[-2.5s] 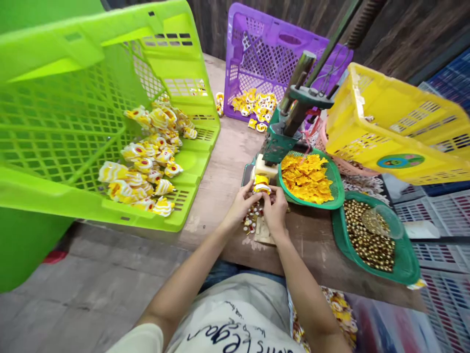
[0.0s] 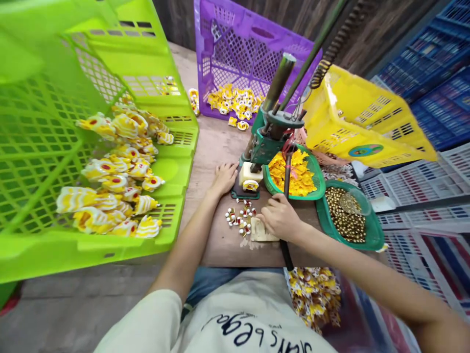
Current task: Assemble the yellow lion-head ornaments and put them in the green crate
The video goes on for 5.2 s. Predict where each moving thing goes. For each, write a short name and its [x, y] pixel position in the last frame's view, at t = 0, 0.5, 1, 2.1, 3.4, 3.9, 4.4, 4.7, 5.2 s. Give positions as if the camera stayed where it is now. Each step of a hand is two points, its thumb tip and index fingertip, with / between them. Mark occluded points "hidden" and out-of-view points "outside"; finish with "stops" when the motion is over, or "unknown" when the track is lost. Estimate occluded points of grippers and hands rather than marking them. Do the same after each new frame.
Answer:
yellow and white lion-head ornament: [250, 184] [250, 184] [249, 189] [291, 226] [315, 220] stops
yellow and white lion-head ornament: hidden hidden hidden hidden hidden [259, 209] [274, 219] [273, 220] [269, 232]
hand press lever: [287, 178] [288, 152] [288, 122] stops
left hand: [237, 172]/[240, 165] [238, 178]/[235, 177] [254, 190]/[244, 198] [293, 231]/[294, 244] [181, 179]/[176, 174] [256, 210]/[242, 195] [270, 218]/[265, 206] [271, 219]/[267, 210] [267, 215]/[266, 220]

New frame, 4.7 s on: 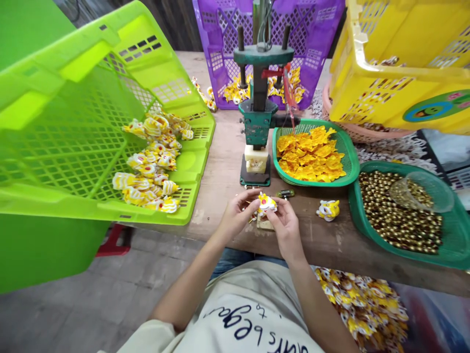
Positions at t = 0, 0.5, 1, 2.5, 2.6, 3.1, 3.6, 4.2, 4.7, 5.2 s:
yellow and white lion-head ornament: [328, 210] [328, 210] [328, 210] [318, 211] [322, 210] [326, 209] stops
yellow and white lion-head ornament: [267, 204] [265, 217] [276, 212] [267, 215] stops
left hand: [262, 202]/[263, 193] [260, 198]/[263, 204] [265, 213]/[268, 214] [238, 199]/[239, 204] [234, 200]/[235, 202] [239, 208]/[238, 209] [257, 200]/[254, 203] [270, 202]/[262, 210] [268, 203]/[260, 212] [268, 207]/[262, 212]
right hand: [268, 210]/[270, 201] [266, 222]/[271, 205] [275, 214]/[284, 207] [328, 216]/[333, 202] [331, 215]/[337, 201] [326, 214]/[332, 200] [265, 209]/[260, 201] [269, 209]/[264, 208] [268, 205]/[269, 205] [271, 208]/[271, 209]

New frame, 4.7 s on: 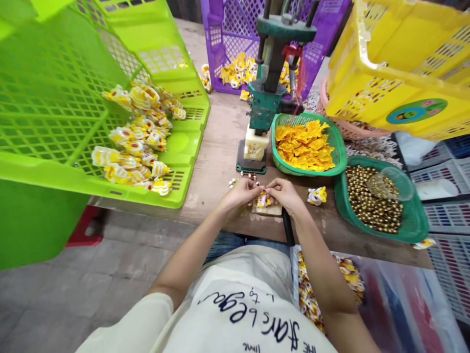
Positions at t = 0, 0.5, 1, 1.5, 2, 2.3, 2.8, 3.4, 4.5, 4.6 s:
small black-handled hammer: [286, 222] [286, 222] [294, 205] [283, 215] [282, 215] [297, 206] [295, 210] stops
left hand: [265, 188]/[257, 197] [265, 192]/[259, 197] [265, 192]/[255, 196] [265, 192]/[255, 196] [265, 192]/[257, 195] [237, 184]/[234, 192] [254, 201]/[256, 193] [256, 205]/[261, 193] [275, 203]/[267, 181] [275, 198]/[276, 185]
right hand: [265, 190]/[266, 190] [268, 193]/[267, 194] [295, 223]/[295, 222] [288, 233]/[287, 243] [289, 232]/[288, 240] [297, 219]/[300, 219] [350, 195]/[344, 194] [360, 184]/[355, 182] [277, 206]/[277, 203] [280, 204]/[278, 202]

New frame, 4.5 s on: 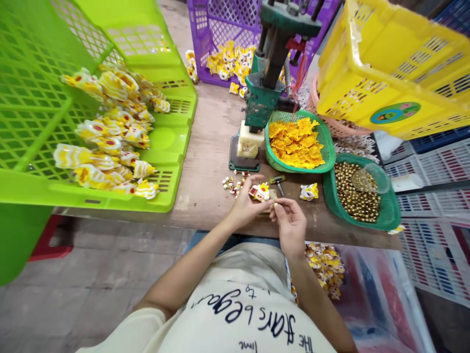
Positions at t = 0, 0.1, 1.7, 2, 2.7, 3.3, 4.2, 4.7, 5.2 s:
yellow and white lion-head ornament: [260, 192] [264, 193] [269, 195] [276, 199] [276, 190] [269, 192] [261, 202] [260, 203] [258, 187]
small yellow and white lion jaw piece: hidden hidden hidden hidden hidden [254, 184] [257, 190] [258, 193] hidden
left hand: [273, 202]/[264, 180] [274, 197]/[273, 183] [260, 192]/[266, 187] unknown
right hand: [276, 205]/[274, 202] [279, 203]/[276, 201] [268, 203]/[271, 190] [271, 206]/[277, 195] [268, 192]/[276, 178] [259, 203]/[265, 183] [266, 208]/[264, 190] [266, 212]/[260, 193] [277, 180]/[275, 165]

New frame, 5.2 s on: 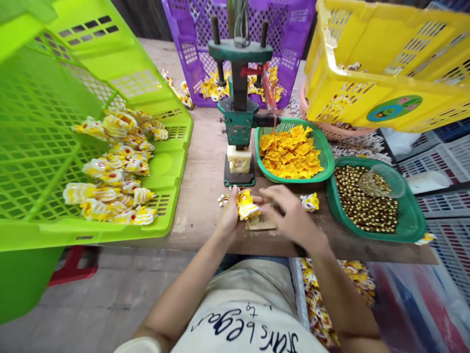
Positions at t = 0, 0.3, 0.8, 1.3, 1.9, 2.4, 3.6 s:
yellow and white lion-head ornament: [248, 206] [246, 213] [258, 220] [262, 225] [263, 227] [264, 225] [239, 200]
flat yellow plastic backing piece: hidden hidden [262, 210] [265, 216] [265, 218] [265, 218] [238, 191]
left hand: [239, 183]/[252, 192] [238, 190]/[251, 198] [252, 198]/[259, 202] [259, 210]/[265, 207] [258, 207]/[265, 208] [256, 209]/[263, 208] [226, 178]/[242, 188]
right hand: [269, 195]/[265, 180] [283, 164]/[288, 159] [264, 212]/[265, 193] [259, 226]/[267, 203] [264, 221]/[267, 210] [265, 223]/[268, 213] [243, 210]/[245, 199]

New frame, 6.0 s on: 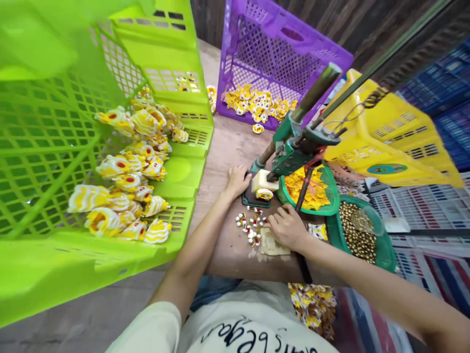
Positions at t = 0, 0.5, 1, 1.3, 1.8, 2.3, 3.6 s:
yellow and white lion-head ornament: [264, 194] [264, 194] [268, 194] [280, 222] [311, 234] [334, 260] [342, 258]
hand press lever: [303, 193] [312, 164] [321, 136] stops
left hand: [251, 175]/[252, 175] [249, 186]/[247, 183] [273, 198]/[262, 195] [282, 228]/[272, 223] [305, 234]/[303, 235] [319, 259]/[313, 265] [218, 177]/[212, 174]

